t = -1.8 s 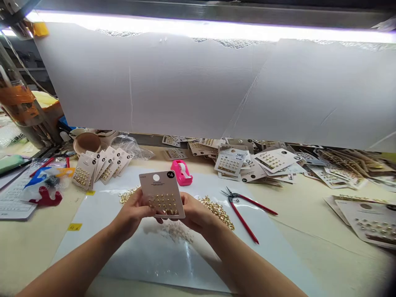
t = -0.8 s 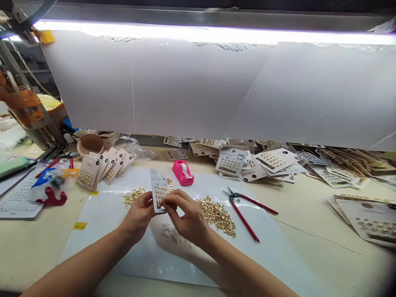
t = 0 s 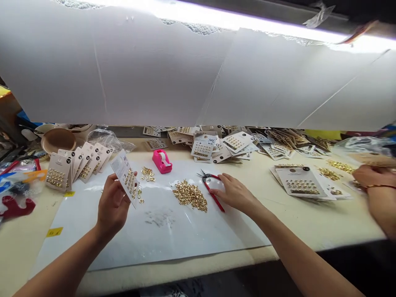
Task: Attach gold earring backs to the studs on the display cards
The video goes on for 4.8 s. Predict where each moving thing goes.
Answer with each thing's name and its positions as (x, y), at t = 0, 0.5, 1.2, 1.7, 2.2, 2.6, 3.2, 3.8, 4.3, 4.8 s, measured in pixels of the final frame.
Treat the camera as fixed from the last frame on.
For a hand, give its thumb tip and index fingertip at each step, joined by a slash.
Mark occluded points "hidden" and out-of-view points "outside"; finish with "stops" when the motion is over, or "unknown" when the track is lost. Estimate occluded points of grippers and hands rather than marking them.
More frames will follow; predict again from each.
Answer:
earring display card with gold studs: (126, 178) (127, 180) (126, 181) (126, 180) (127, 180) (132, 180) (135, 182) (141, 188) (144, 190) (148, 194)
red-handled pliers: (213, 186) (215, 182) (189, 194) (188, 194) (187, 193) (163, 204) (157, 206) (157, 208) (159, 210) (167, 211)
left hand: (135, 194)/(135, 178) (137, 195)/(137, 181) (137, 194)/(136, 180) (138, 195)/(136, 180) (139, 193)/(137, 179) (141, 193)/(138, 177) (142, 196)/(142, 186) (144, 197)/(141, 200) (146, 198)/(148, 193) (149, 200)/(154, 197)
right hand: (212, 186)/(215, 178) (216, 188)/(213, 178) (187, 199)/(191, 192) (187, 201)/(191, 193) (186, 201)/(188, 190) (167, 219)/(164, 191) (161, 221)/(159, 193) (161, 224)/(156, 195) (162, 224)/(157, 199) (168, 224)/(160, 195)

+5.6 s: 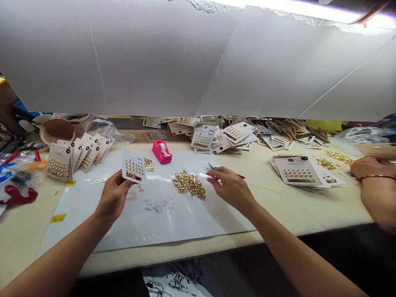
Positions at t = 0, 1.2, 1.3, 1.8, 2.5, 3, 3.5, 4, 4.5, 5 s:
earring display card with gold studs: (134, 167) (138, 171) (139, 171) (140, 172) (143, 173) (143, 174) (143, 174) (142, 175) (143, 176) (145, 178)
left hand: (137, 176)/(138, 169) (141, 182)/(141, 178) (143, 183)/(142, 176) (145, 185)/(146, 178) (144, 186)/(148, 182) (145, 186)/(149, 181) (144, 188)/(149, 185) (139, 187)/(145, 189) (142, 186)/(147, 188) (140, 190)/(145, 194)
right hand: (208, 178)/(204, 176) (154, 184)/(155, 182) (150, 182)/(151, 179) (149, 179)/(151, 181) (150, 182)/(148, 184) (150, 182)/(148, 185) (149, 184)/(148, 187) (147, 185)/(145, 187) (148, 185)/(145, 188) (149, 186)/(143, 190)

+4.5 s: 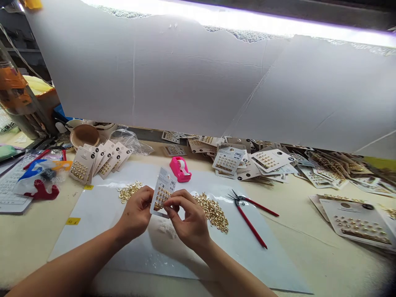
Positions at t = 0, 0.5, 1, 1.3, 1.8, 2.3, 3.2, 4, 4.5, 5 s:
earring display card with gold studs: (163, 193) (165, 196) (157, 187) (163, 180) (146, 171) (146, 173) (158, 185) (161, 184) (171, 196) (156, 199)
left hand: (160, 204)/(166, 207) (157, 207)/(162, 213) (149, 198)/(153, 204) (149, 190)/(149, 184) (149, 183)/(144, 174) (149, 185)/(143, 174) (164, 199)/(155, 183) (160, 199)/(156, 181) (167, 207)/(166, 186) (167, 209)/(168, 204)
right hand: (167, 205)/(165, 207) (169, 205)/(162, 210) (167, 204)/(166, 203) (175, 193)/(174, 197) (173, 195)/(168, 195) (164, 206)/(160, 208) (168, 201)/(168, 204) (185, 187)/(186, 194) (167, 213)/(161, 212) (169, 205)/(167, 209)

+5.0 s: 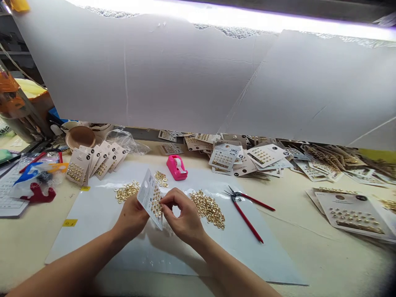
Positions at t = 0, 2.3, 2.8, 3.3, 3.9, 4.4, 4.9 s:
earring display card with gold studs: (152, 198) hidden (136, 188) (137, 189) stops
red-handled pliers: (246, 205) (264, 251) (260, 246) (257, 244) (252, 243) (260, 250) (265, 255)
right hand: (164, 204)/(162, 207) (276, 266)/(257, 239) (271, 261)/(255, 238) (266, 257)/(253, 234) (262, 257)/(249, 234) (271, 262)/(258, 238) (274, 268)/(259, 243)

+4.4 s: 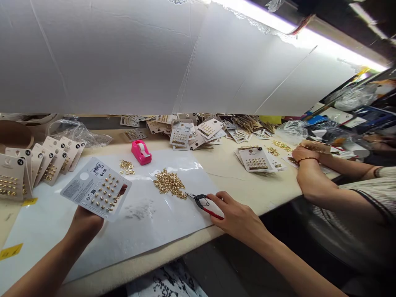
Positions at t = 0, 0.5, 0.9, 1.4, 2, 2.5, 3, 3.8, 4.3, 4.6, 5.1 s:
earring display card with gold studs: (97, 189) (97, 190) (96, 189) (97, 189) (97, 189) (97, 189) (99, 189) (100, 188) (101, 189) (107, 192) (111, 196)
red-handled pliers: (208, 205) (211, 208) (214, 208) (213, 192) (211, 194) (211, 196) (217, 203) (187, 221) (187, 222) (174, 218) (148, 217)
right hand: (215, 211)/(207, 197) (217, 215)/(208, 200) (219, 214)/(211, 202) (203, 197)/(197, 194) (176, 200)/(174, 204) (201, 202)/(206, 184) (217, 208)/(213, 196) (184, 230)/(190, 211) (184, 230)/(189, 212) (170, 229)/(169, 207) (147, 226)/(145, 200)

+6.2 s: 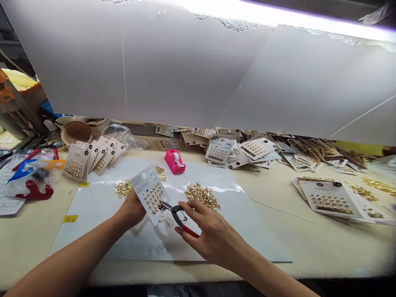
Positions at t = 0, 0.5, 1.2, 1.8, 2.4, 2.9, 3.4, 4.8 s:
earring display card with gold studs: (151, 194) (139, 180) (139, 178) (139, 179) (141, 179) (145, 184) (148, 189) (150, 193)
red-handled pliers: (183, 217) (232, 190) (233, 197) stops
left hand: (163, 203)/(161, 193) (158, 187)/(153, 180) (157, 188)/(154, 181) (158, 192)/(154, 179) (158, 192)/(156, 180) (163, 194)/(159, 183) (164, 203)/(163, 192) (164, 201)/(166, 200)
right hand: (180, 227)/(176, 207) (220, 191)/(231, 185) (188, 226)/(183, 212) (183, 205)/(175, 207) (190, 216)/(184, 221) (187, 197)/(190, 196) (167, 193)/(165, 193) (165, 197)/(163, 200)

